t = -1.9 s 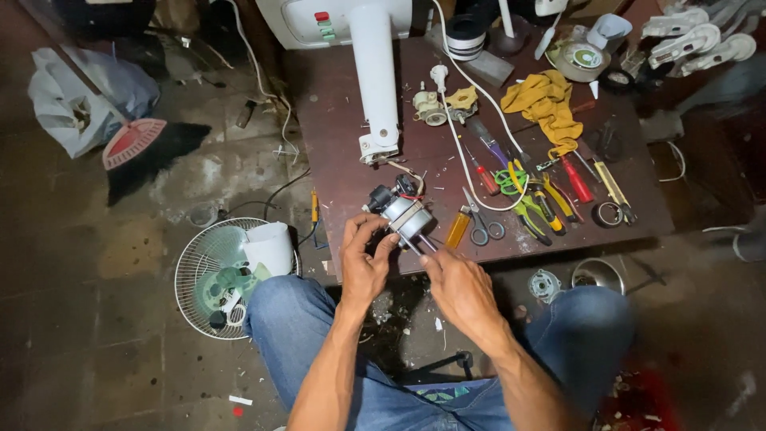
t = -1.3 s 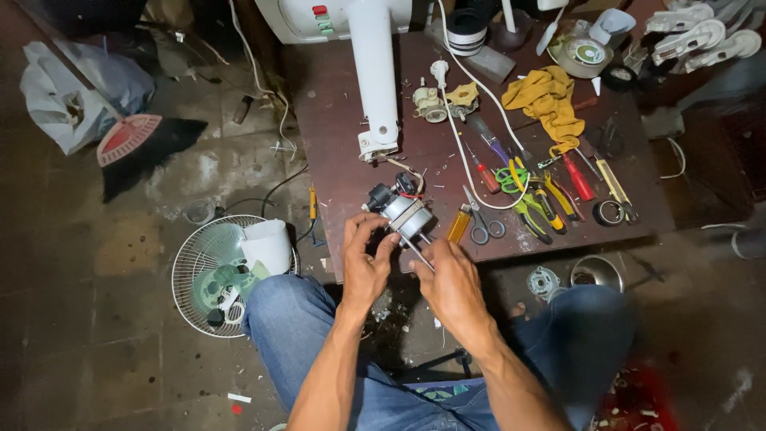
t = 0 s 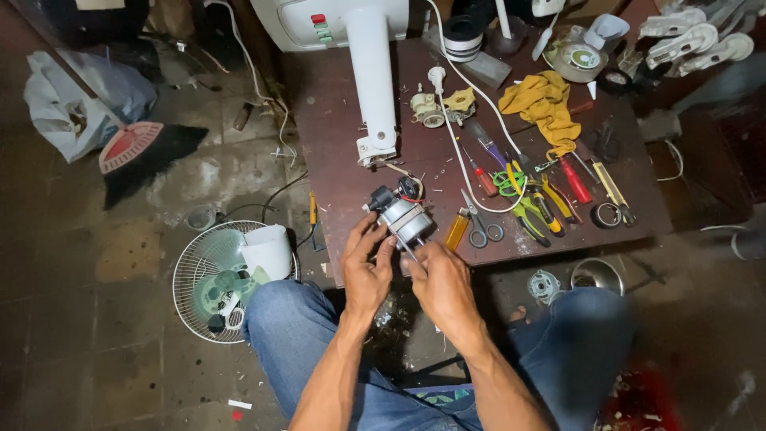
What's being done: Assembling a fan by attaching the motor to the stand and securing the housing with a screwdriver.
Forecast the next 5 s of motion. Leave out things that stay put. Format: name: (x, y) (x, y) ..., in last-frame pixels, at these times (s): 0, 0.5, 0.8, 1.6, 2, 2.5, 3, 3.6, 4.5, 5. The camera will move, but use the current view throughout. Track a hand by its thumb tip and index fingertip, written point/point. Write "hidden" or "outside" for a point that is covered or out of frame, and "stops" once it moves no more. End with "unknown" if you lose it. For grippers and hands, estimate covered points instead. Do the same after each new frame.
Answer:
silver fan motor: (403, 218) (405, 218) (407, 218) (404, 215) (405, 214) (404, 214) (402, 212) (402, 214) (398, 215) (387, 211)
long red-handled screwdriver: (416, 259) (412, 252) (413, 251) (434, 276) (424, 260) (431, 266) (433, 275) (427, 265) (444, 260) (427, 195)
left hand: (394, 237)/(387, 221) (395, 238)/(388, 225) (397, 240)/(389, 227) (408, 238)/(384, 217) (411, 239)/(387, 217) (412, 240)/(386, 218) (413, 235)/(387, 217) (410, 236)/(386, 219) (409, 237)/(381, 220) (379, 234)/(368, 225)
right hand: (405, 261)/(416, 259) (408, 257)/(413, 263) (412, 255)/(416, 260) (434, 297)/(427, 269) (435, 284)/(427, 257) (436, 279)/(444, 268) (415, 293)/(426, 285) (429, 265)/(423, 287) (449, 264)/(444, 284) (400, 229)/(410, 186)

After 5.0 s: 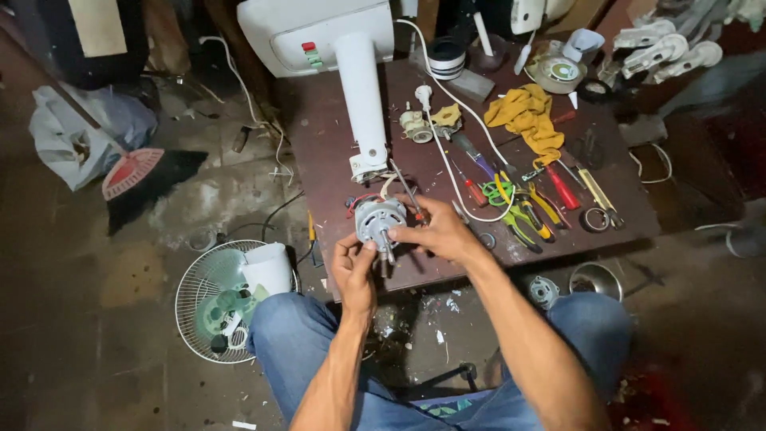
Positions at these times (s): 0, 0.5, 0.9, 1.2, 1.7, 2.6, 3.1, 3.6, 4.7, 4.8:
silver fan motor: (378, 223) (388, 233) (385, 226) (389, 234) stops
long red-handled screwdriver: (415, 206) (390, 213) (450, 188) (431, 195) (422, 209) (427, 215) (435, 185) (424, 191) (415, 204) (427, 220)
left hand: (372, 245)/(361, 238) (402, 266)/(383, 261) (389, 265)/(356, 269) (393, 254)/(389, 214) (400, 245)/(389, 217) (402, 250)/(392, 224) (404, 234)/(393, 227) stops
right hand: (391, 239)/(399, 198) (410, 243)/(383, 220) (445, 202)/(445, 192) (438, 211)/(441, 210) (417, 232)/(421, 231) (410, 231)/(414, 231) (432, 199)/(432, 197) (431, 203)/(432, 197) (415, 227)/(406, 224) (415, 232)/(406, 227)

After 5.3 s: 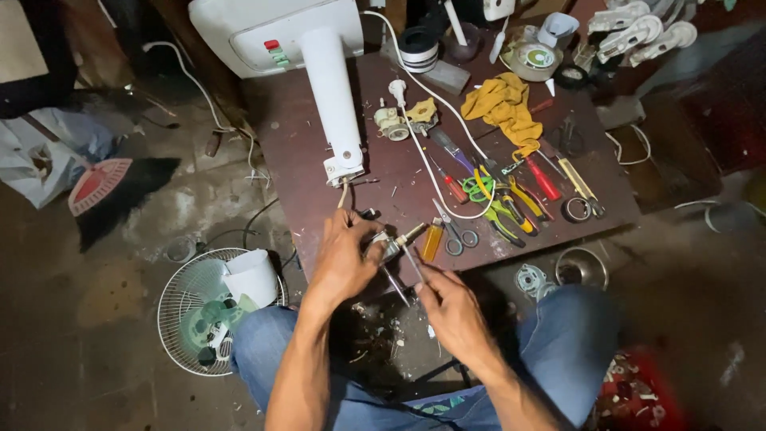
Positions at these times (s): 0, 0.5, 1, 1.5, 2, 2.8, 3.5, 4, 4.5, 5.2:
long red-handled screwdriver: (423, 278) (410, 277) (421, 298) (420, 291) (421, 295) (422, 295) (429, 265) (431, 263) (415, 250) (414, 251)
left hand: (377, 246)/(378, 231) (380, 249)/(379, 236) (382, 248)/(381, 235) (381, 247)/(383, 235) (383, 248)/(387, 235) (386, 251)/(385, 232) (396, 242)/(381, 215) stops
right hand: (421, 290)/(418, 265) (409, 280)/(404, 267) (406, 266)/(404, 275) (399, 273)/(406, 271) (405, 261)/(400, 273) (399, 262)/(401, 269) (428, 278)/(418, 256) (427, 271)/(416, 254) (420, 265)/(414, 257) (418, 261)/(427, 265)

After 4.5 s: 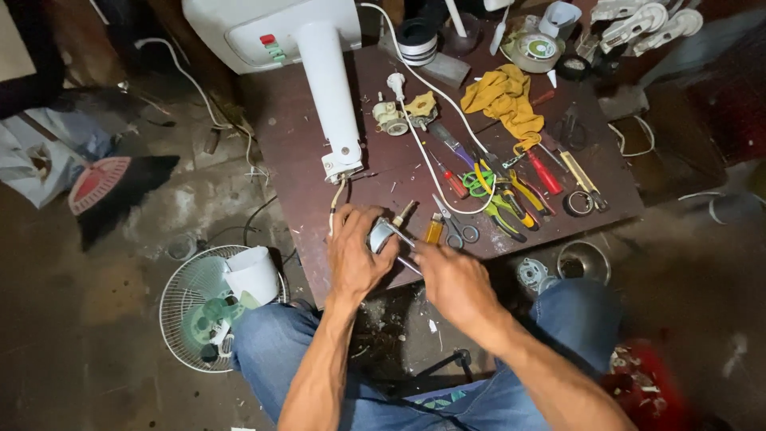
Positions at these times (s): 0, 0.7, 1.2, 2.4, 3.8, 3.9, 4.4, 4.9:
silver fan motor: (379, 235) (378, 235) (375, 235) (376, 218) (374, 217) (374, 218) (384, 213) (384, 213)
long red-handled screwdriver: (414, 245) (414, 247) (407, 244) (414, 164) (391, 210) (389, 216) (417, 173) (426, 166)
left hand: (397, 239)/(384, 214) (395, 236)/(382, 215) (392, 234)/(379, 214) (391, 246)/(339, 207) (395, 240)/(346, 206) (395, 242)/(346, 208) (386, 230)/(350, 211) (385, 227)/(352, 213)
right hand: (420, 260)/(414, 252) (418, 257)/(427, 261) (414, 252)/(420, 274) (409, 183)/(409, 182) (390, 219)/(396, 217) (388, 227)/(394, 225) (421, 183)/(425, 185) (417, 184)/(424, 186)

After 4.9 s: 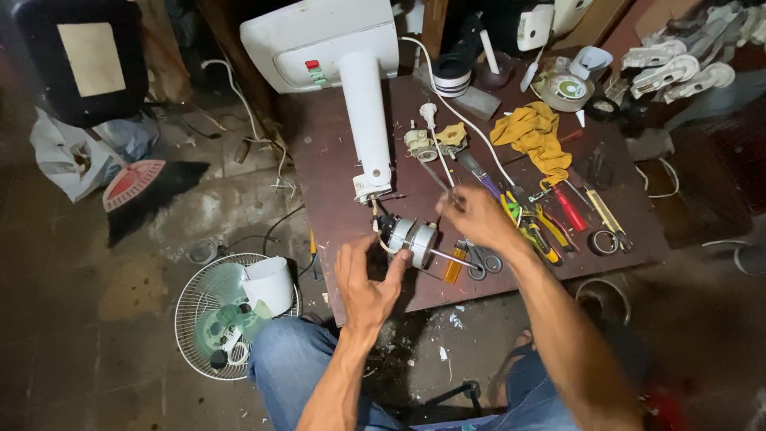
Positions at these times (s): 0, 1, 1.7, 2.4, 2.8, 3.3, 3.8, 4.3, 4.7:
long red-handled screwdriver: (450, 194) (425, 243) (425, 241) (453, 274) (448, 271) (451, 274) (446, 269) (441, 269) (447, 278)
left hand: (409, 252)/(379, 235) (393, 242)/(391, 244) (408, 256)/(403, 241) (419, 258)/(406, 247) stops
right hand: (441, 211)/(446, 213) (417, 252)/(418, 253) (419, 256)/(424, 260) (457, 284)/(453, 278) (454, 280)/(447, 276) (458, 282)/(450, 278) (451, 278)/(453, 275) (444, 280)/(443, 281) (434, 282)/(444, 270)

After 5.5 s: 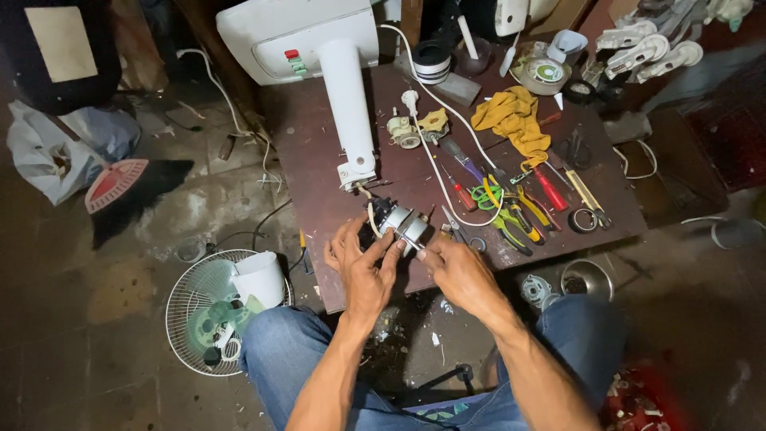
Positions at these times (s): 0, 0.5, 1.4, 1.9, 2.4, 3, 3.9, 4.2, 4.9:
long red-handled screwdriver: (425, 253) (432, 259) (428, 252) (463, 266) (441, 264) (439, 266) (440, 261) (429, 251) (425, 250)
left hand: (403, 241)/(395, 231) (404, 241)/(396, 231) (415, 254)/(393, 227) (414, 243)/(389, 217) (410, 238)/(389, 210) (414, 239)/(391, 210) (407, 246)/(392, 212) stops
right hand: (425, 258)/(425, 264) (418, 269)/(428, 252) (414, 254)/(423, 250) (447, 221)/(438, 221) (443, 279)/(431, 252) (429, 276)/(435, 266) (418, 278)/(444, 259) (429, 267)/(434, 247) (431, 257)/(426, 272)

